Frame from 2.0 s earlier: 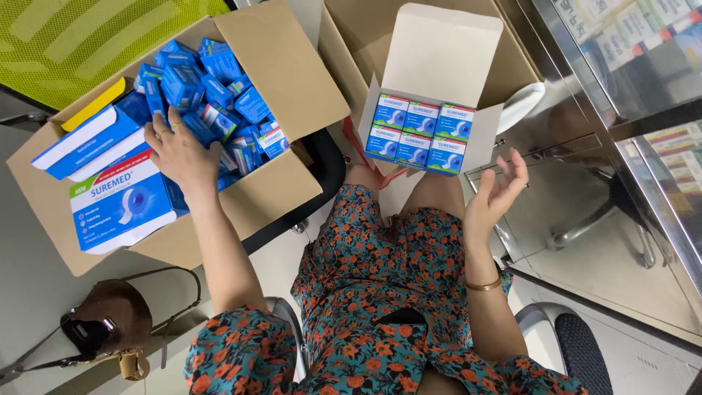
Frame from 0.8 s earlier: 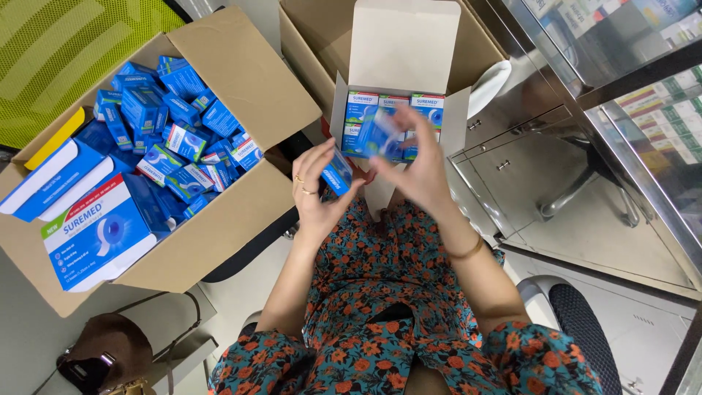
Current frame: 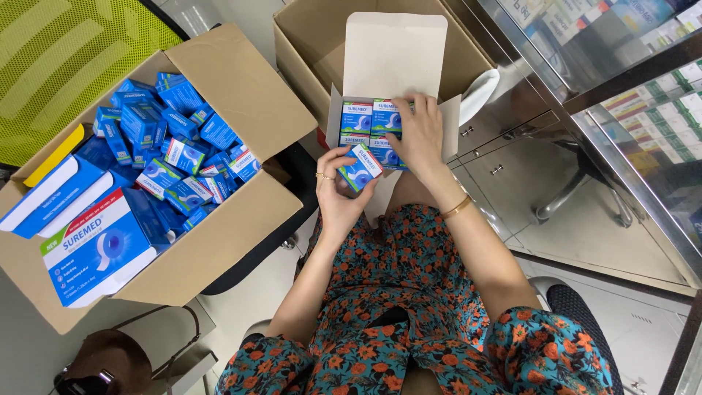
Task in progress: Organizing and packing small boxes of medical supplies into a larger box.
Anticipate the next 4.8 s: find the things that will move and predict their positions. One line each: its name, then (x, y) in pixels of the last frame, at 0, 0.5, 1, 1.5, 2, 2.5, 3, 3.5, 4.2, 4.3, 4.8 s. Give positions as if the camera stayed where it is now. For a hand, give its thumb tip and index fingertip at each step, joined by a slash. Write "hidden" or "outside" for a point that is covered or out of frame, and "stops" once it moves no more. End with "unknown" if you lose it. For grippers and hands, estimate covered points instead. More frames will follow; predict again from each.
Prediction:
small blue tape box: (360, 167) (367, 145) (365, 143) (377, 144) (382, 148) stops
small blue tape box: (184, 156) (184, 156) (184, 156) (184, 156) (184, 156) (188, 152) (185, 150) (360, 112) (359, 113) (359, 113) (354, 115)
left hand: (375, 179)/(354, 160) (371, 144)/(360, 136) (362, 139)/(348, 119) (373, 144)/(354, 121) (347, 146)/(337, 135) (211, 168)/(164, 144) (201, 163)/(163, 133) (363, 118)/(374, 93) (349, 120)/(357, 101) (354, 138)/(356, 104) (193, 203)/(179, 177)
right hand: (391, 137)/(393, 101) (381, 182)/(385, 172) (384, 182)/(385, 171) (387, 181)/(387, 171) (387, 184)/(384, 171) stops

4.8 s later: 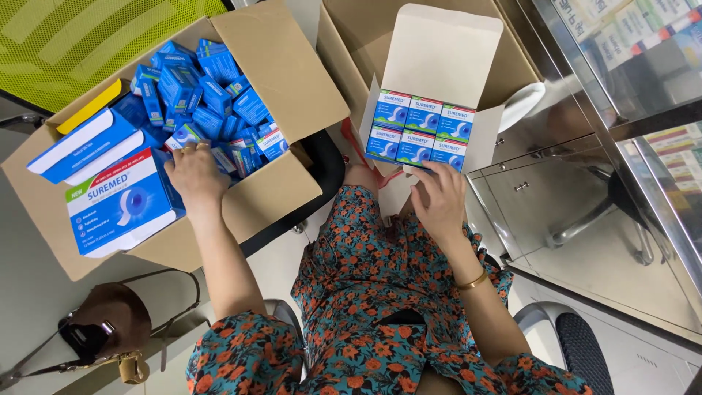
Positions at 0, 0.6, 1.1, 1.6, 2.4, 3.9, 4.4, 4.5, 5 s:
small blue tape box: (212, 164) (209, 164) (323, 155) (390, 146) (389, 138) hidden hidden hidden hidden
left hand: (215, 173)/(205, 145) (216, 171)/(189, 151) (311, 159)/(296, 132) (357, 146)/(342, 131) (377, 140)/(369, 132) (380, 140)/(356, 118) (404, 163)/(406, 178) (410, 160)/(412, 176) (406, 164)/(412, 167)
right hand: (413, 187)/(415, 170) (414, 187)/(416, 169) (388, 191)/(403, 160) (382, 164)/(394, 129) (389, 151)/(397, 134) (455, 124)/(481, 79) (428, 163)/(437, 132) stops

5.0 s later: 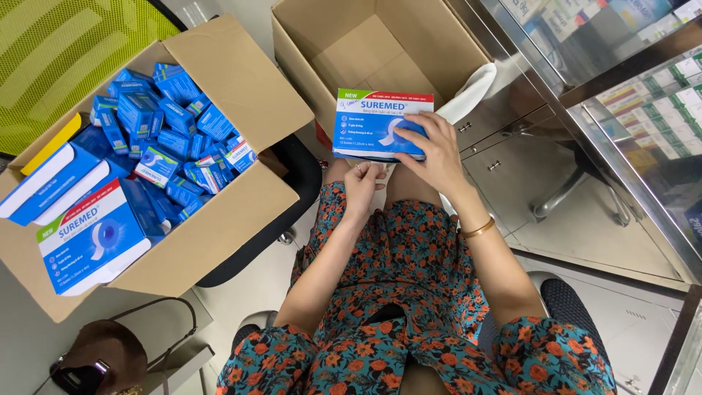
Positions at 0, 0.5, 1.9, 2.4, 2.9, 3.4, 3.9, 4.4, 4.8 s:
blue Suremed display carton: (383, 125) (382, 124) (386, 122) (385, 124) (385, 123) (387, 118) (385, 52) (369, 57) (389, 60)
left hand: (377, 164)/(384, 166) (369, 158)/(374, 167) (375, 159)/(370, 156) (376, 156)/(370, 159) (381, 160)/(368, 158) (367, 158)/(356, 154) (378, 157)/(372, 140) (372, 157)/(364, 143) (382, 155)/(374, 143)
right hand: (397, 157)/(397, 132) (395, 159)/(391, 140) (398, 152)/(389, 132) (397, 151)/(388, 133) (397, 151)/(388, 132) (382, 167)/(368, 90) (372, 73)/(393, 13) (354, 87)/(364, 44) (371, 86)/(380, 55)

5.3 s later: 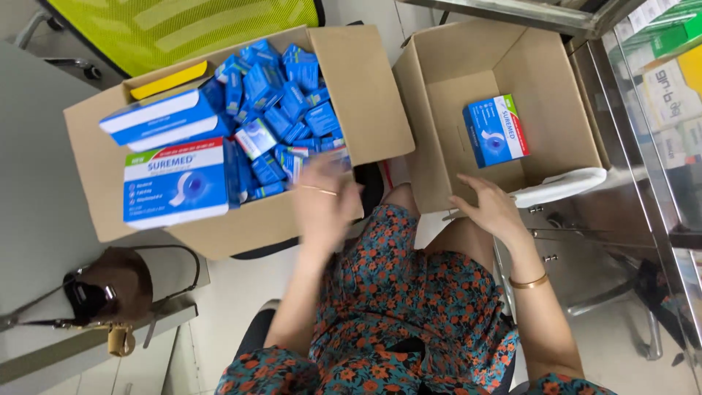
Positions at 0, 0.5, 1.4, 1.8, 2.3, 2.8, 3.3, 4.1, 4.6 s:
blue Suremed display carton: (179, 181) (170, 172) (400, 211) (460, 220) (460, 221) (468, 220) (468, 205) (466, 196) (466, 192)
left hand: (355, 188)/(343, 176) (234, 199)/(189, 166) (416, 260)/(428, 248) (409, 229)/(399, 193) (387, 197)/(409, 178) (434, 235)/(421, 185) (414, 189)/(416, 180) (394, 181)/(412, 183) (333, 174)/(321, 158)
right hand: (450, 200)/(462, 175) (457, 208)/(470, 198) (450, 240)/(467, 193) (506, 243)/(518, 196) (503, 245)/(519, 203) (531, 201)/(511, 202) (481, 191)/(572, 180) (528, 223)/(520, 223) (540, 226)/(533, 222)

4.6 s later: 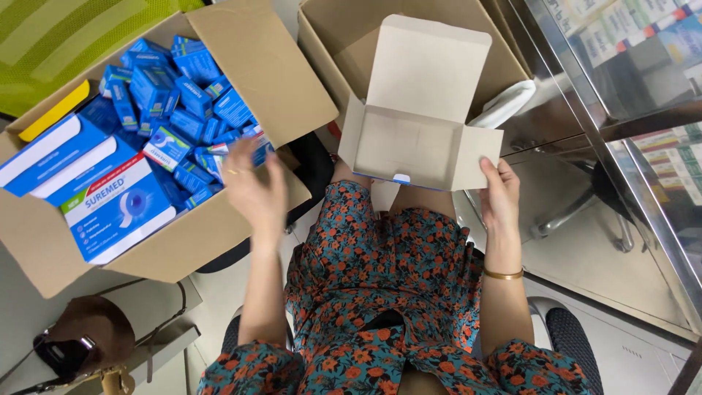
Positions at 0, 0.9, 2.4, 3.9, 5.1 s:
small blue tape box: (258, 146) (246, 115) (439, 142) stops
small blue tape box: hidden hidden hidden (398, 157) (430, 173)
left hand: (271, 155)/(253, 141) (245, 121)/(226, 111) (308, 130)/(290, 116) (389, 165)/(376, 133) (408, 158)/(404, 142)
right hand: (484, 160)/(479, 159) (475, 168)/(470, 164) (470, 170)/(467, 165) stops

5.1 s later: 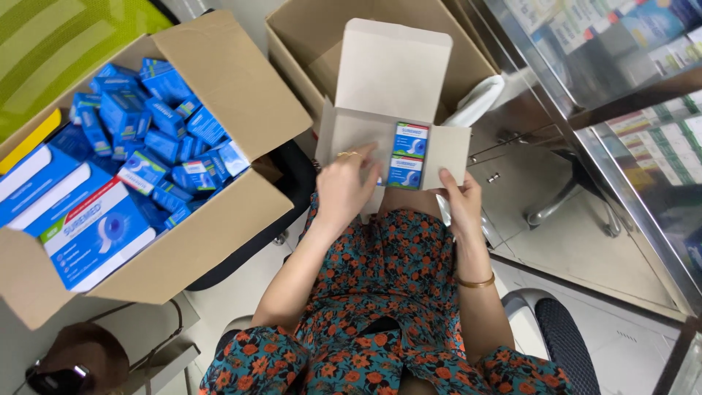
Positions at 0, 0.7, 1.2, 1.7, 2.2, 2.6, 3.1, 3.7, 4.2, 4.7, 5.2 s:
small blue tape box: hidden (127, 105) (122, 105) (341, 181) (386, 154) (370, 143) (377, 135) stops
small blue tape box: hidden (113, 112) (103, 113) (311, 184) (349, 179) (356, 198) (356, 198) (361, 171) (358, 159) (366, 166) (375, 169)
left hand: (378, 162)/(373, 146) (161, 143)/(122, 97) (123, 124)/(87, 103) (328, 193)/(313, 163) (348, 178)/(344, 159) (357, 194)/(356, 178) (356, 194)/(355, 178) (355, 181)/(342, 151) (356, 162)/(348, 133) (356, 155)/(353, 139) (365, 153)/(362, 140)
right hand: (442, 171)/(438, 167) (474, 164)/(475, 150) (482, 169)/(494, 156) (346, 218)/(367, 160) (381, 174)/(393, 130) (370, 160)/(369, 128) (373, 156)/(359, 143) (369, 188)/(372, 165) (383, 169)/(391, 147) (376, 191)/(377, 190) (376, 192)/(376, 191)

